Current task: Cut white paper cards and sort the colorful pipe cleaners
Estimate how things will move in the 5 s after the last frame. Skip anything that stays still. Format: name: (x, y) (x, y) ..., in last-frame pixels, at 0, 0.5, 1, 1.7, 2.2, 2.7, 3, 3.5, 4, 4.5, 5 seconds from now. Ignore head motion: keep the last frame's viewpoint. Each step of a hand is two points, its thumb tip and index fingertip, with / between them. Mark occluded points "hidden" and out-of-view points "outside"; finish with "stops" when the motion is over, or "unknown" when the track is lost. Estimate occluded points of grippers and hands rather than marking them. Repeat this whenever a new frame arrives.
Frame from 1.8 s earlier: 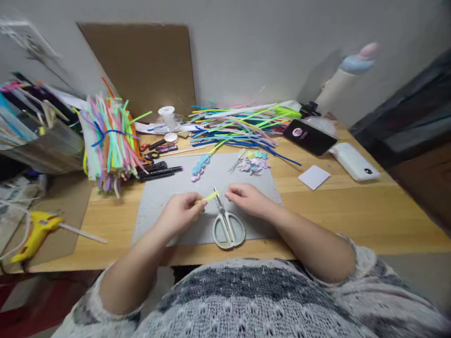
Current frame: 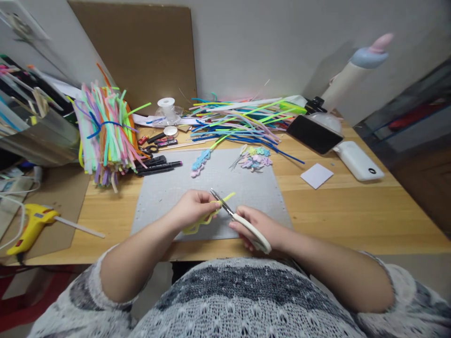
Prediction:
white-handled scissors: (241, 222) (238, 220) (234, 187) stops
yellow pipe cleaner petal: (199, 223) (193, 223) (219, 206) (236, 173) (237, 173) (234, 180) (235, 182) (235, 180) (233, 181) (228, 191) (224, 191)
short yellow pipe cleaner offcut: (229, 197) (219, 197) (219, 198) (220, 199) (174, 225) hidden hidden hidden hidden hidden hidden
left hand: (224, 204)/(218, 213) (218, 207)/(210, 216) (213, 192)/(208, 190) (221, 194)/(218, 182) (175, 226)/(173, 232) (172, 238)/(170, 230) (229, 195)/(221, 202) (226, 192)/(219, 201) (225, 194)/(219, 200) (229, 195)/(223, 197) (228, 194)/(222, 197)
right hand: (225, 228)/(238, 224) (225, 225)/(238, 225) (238, 192)/(240, 192) (236, 172)/(234, 173) (238, 172)/(234, 172) (233, 180)/(231, 180) (234, 179)/(232, 182) (231, 180)/(231, 184) (230, 180)/(233, 181) (225, 191)/(228, 195) (224, 191)/(224, 192)

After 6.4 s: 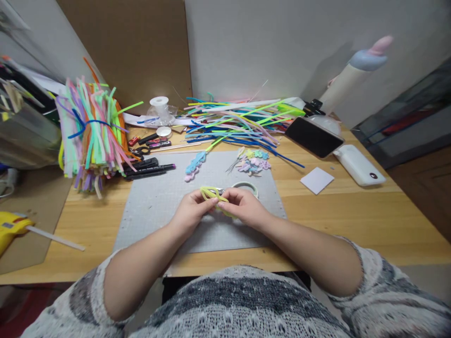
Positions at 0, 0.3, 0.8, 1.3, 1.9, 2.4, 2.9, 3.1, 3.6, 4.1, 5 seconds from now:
left hand: (221, 200)/(217, 201) (214, 192)/(211, 192) (219, 199)/(214, 198) (221, 203)/(215, 201) (219, 201)/(214, 201) (215, 192)/(207, 198) (219, 197)/(212, 199) (220, 198)/(213, 199) (216, 195)/(212, 200) (217, 197)/(213, 200) (216, 193)/(212, 190)
right hand: (216, 205)/(223, 207) (218, 205)/(227, 208) (220, 199)/(223, 203) (219, 204)/(225, 205) (220, 201)/(223, 200) (225, 200)/(220, 197) (223, 200)/(223, 202) (222, 201)/(220, 201) (224, 202)/(224, 204) (222, 203)/(222, 207) (224, 195)/(225, 200)

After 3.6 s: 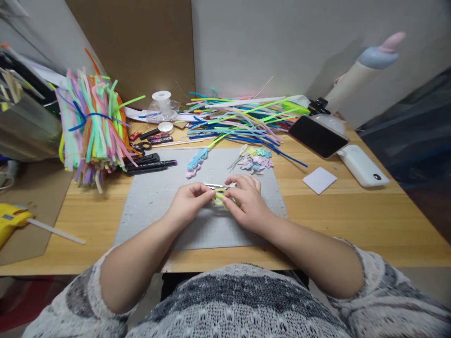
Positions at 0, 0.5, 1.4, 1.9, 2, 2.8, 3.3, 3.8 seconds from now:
yellow pipe cleaner petal: (219, 196) (219, 199) (219, 194) (219, 196) (219, 196) (216, 185) (217, 186) (218, 188)
left hand: (218, 193)/(213, 197) (218, 194)/(214, 198) (218, 190)/(213, 187) (221, 197)/(216, 196) (221, 197)/(216, 196) (206, 179)/(202, 180) (209, 183)/(204, 182) (211, 184)/(208, 183)
right hand: (225, 199)/(225, 201) (223, 200)/(223, 205) (225, 192)/(227, 197) (224, 193)/(224, 198) (223, 195)/(223, 200) (227, 186)/(230, 192) (229, 184)/(230, 188) (228, 184)/(230, 186)

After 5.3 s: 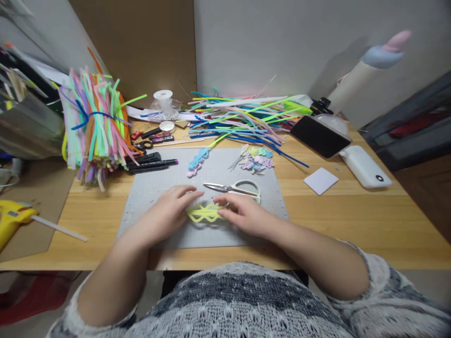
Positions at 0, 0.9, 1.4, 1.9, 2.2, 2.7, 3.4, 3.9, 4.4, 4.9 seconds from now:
yellow pipe cleaner petal: (206, 214) (222, 226) (222, 226) (222, 226) (222, 226) (222, 226) (222, 226) (209, 222) (218, 187) (216, 185)
left hand: (186, 207)/(205, 193) (229, 255)/(234, 210) (214, 252)/(210, 216) (214, 253)/(210, 216) (179, 233)/(167, 205) (169, 230)/(155, 205) (190, 224)/(195, 215) (199, 228)/(207, 214) (214, 182)/(210, 182) (220, 187)/(215, 184)
right hand: (219, 210)/(214, 202) (230, 189)/(236, 191) (214, 209)/(243, 214) (203, 218)/(223, 217) (186, 221)/(202, 217) (166, 223)/(184, 218) (219, 195)/(246, 195) (224, 222)/(220, 220) (221, 200)/(217, 196) (219, 195)/(221, 201)

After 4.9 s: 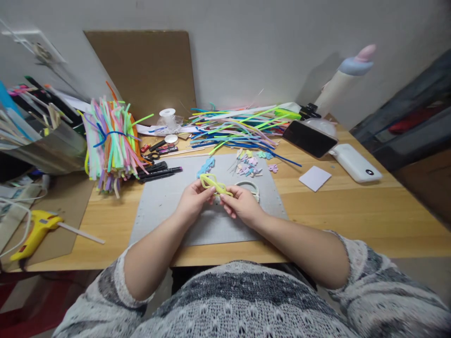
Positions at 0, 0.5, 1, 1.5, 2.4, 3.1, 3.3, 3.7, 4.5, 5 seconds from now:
yellow pipe cleaner petal: (216, 186) (211, 186) (205, 169) (207, 165) (207, 161) (216, 164) (217, 168) (213, 158) (234, 149) (225, 155)
blue pipe cleaner petal: (206, 167) (206, 167) (206, 167) (206, 167) (207, 163) (215, 160) (216, 164) (210, 159) (215, 159) (213, 158)
pale pink pipe cleaner petal: (198, 179) (198, 179) (198, 179) (198, 179) (211, 162) (214, 160) (215, 160) (217, 159) (226, 162) (221, 162)
left hand: (219, 188)/(215, 186) (207, 179)/(208, 179) (212, 158)/(207, 156) (213, 168)/(206, 157) (215, 169)/(208, 168) (226, 172)/(220, 157) (229, 171)/(222, 157) (227, 166)/(221, 166) (225, 169)/(222, 167) (224, 168)/(220, 167)
right hand: (218, 195)/(221, 200) (214, 199)/(214, 198) (213, 211)/(211, 207) (212, 214)/(211, 211) (216, 203)/(214, 201) (225, 174)/(218, 166) (223, 176)/(216, 170) (221, 176)/(220, 169) (230, 164)/(236, 168) (225, 171)/(231, 172)

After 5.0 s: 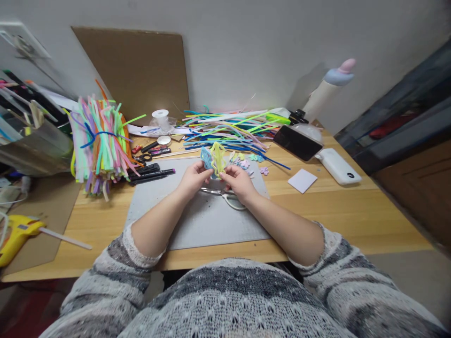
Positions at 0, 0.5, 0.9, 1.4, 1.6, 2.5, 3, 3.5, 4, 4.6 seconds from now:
yellow pipe cleaner petal: (218, 159) (224, 156) (228, 154) (232, 153) (231, 153) (227, 153) (220, 157) (211, 160) (215, 163) hidden
blue pipe cleaner petal: (206, 161) (214, 161) (209, 159) (207, 151) (206, 151) (205, 153) (202, 160) (199, 165) (203, 162) hidden
pale pink pipe cleaner petal: (214, 165) (221, 163) (219, 159) (225, 150) (224, 150) (220, 152) (212, 154) (207, 160) (210, 162) hidden
left hand: (217, 171)/(213, 169) (218, 173)/(212, 162) (212, 170)/(209, 168) (209, 166)/(207, 164) (208, 165)/(205, 163) (213, 169)/(208, 164) (217, 172)/(213, 171) (221, 175)/(220, 175) (219, 175)/(212, 167) unknown
right hand: (218, 174)/(224, 175) (226, 168)/(231, 168) (227, 165)/(235, 167) (232, 163)/(238, 166) (231, 163)/(237, 167) (228, 165)/(234, 167) (221, 171)/(227, 170) (219, 174)/(223, 172) (256, 156)/(257, 153) (289, 149)/(275, 149)

